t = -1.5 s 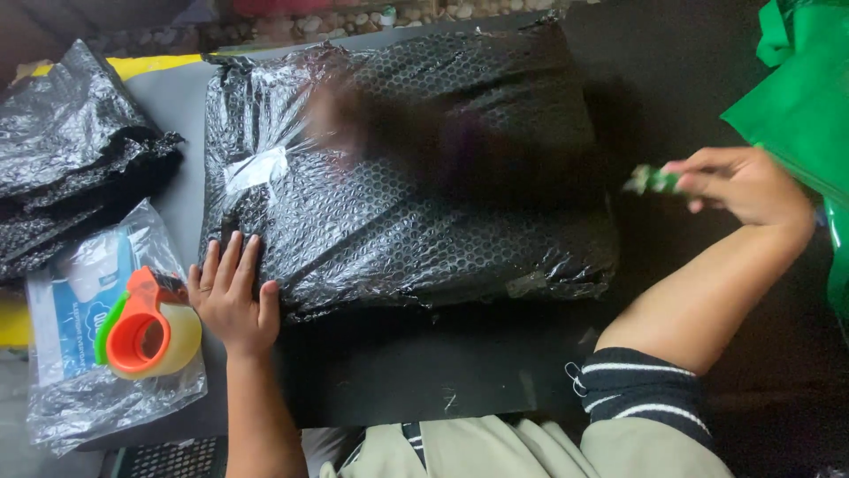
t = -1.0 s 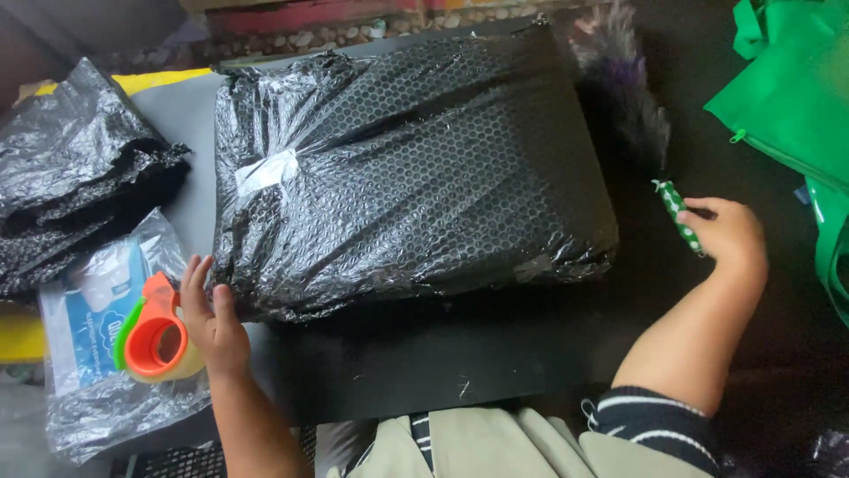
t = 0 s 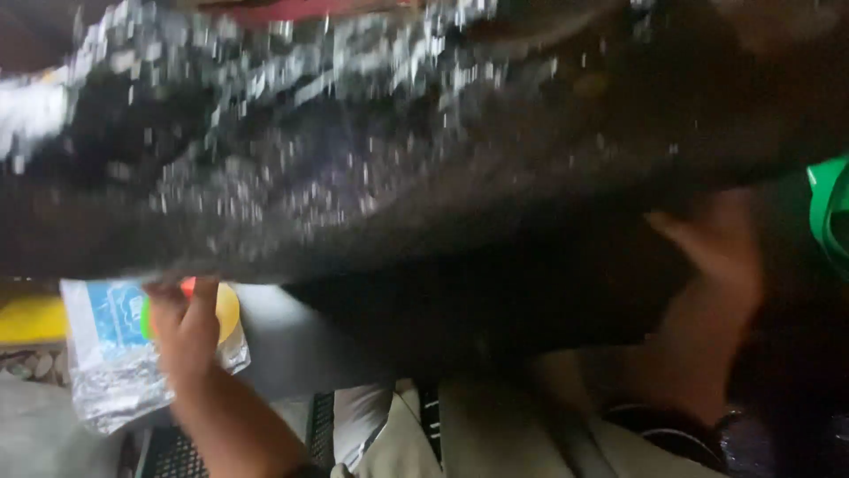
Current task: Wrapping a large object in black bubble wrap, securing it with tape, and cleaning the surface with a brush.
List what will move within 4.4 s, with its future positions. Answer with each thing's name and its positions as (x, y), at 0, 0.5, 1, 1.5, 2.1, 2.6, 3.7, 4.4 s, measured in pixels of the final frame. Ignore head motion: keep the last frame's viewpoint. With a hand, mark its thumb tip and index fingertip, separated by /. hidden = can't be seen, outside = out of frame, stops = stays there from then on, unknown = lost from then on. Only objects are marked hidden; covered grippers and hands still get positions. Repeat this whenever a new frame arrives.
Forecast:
large black bubble-wrapped package: (418, 133) (414, 137) (425, 158) (415, 154) (413, 155) (413, 155) (426, 151) (431, 150)
feather duster with green handle: hidden hidden (635, 93) (500, 78) (405, 78) (428, 84) (553, 57) (550, 67)
left hand: (211, 295)/(128, 268) (184, 217)/(174, 189) (248, 249)/(229, 230) (253, 265)/(228, 239) (259, 262)/(232, 237) stops
right hand: (653, 212)/(679, 166) (650, 165)/(672, 161) (653, 181)/(696, 160) (600, 157)/(594, 138) (491, 133)/(493, 102) (504, 125)/(509, 108) (633, 107)/(637, 94) (647, 99)/(658, 104)

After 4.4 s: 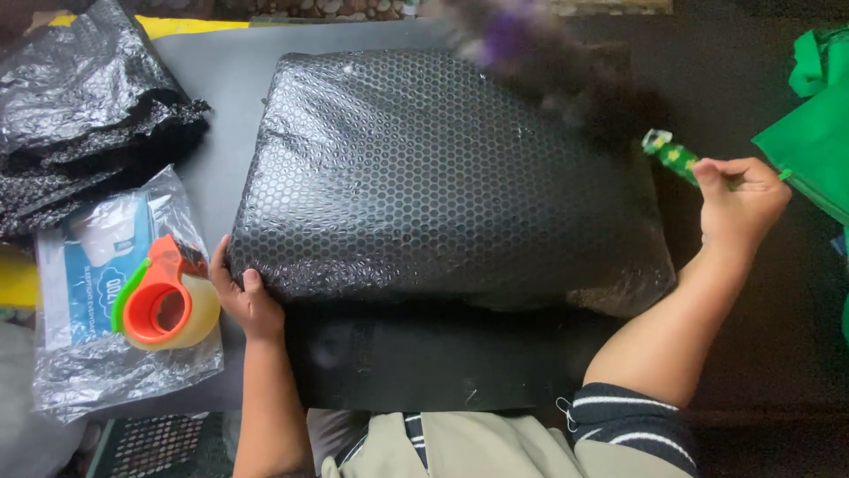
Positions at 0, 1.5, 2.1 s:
feather duster with green handle: (597, 100) (563, 146) (558, 156)
right hand: (701, 159)/(710, 165) (741, 172)/(730, 187) (741, 174)/(727, 187)

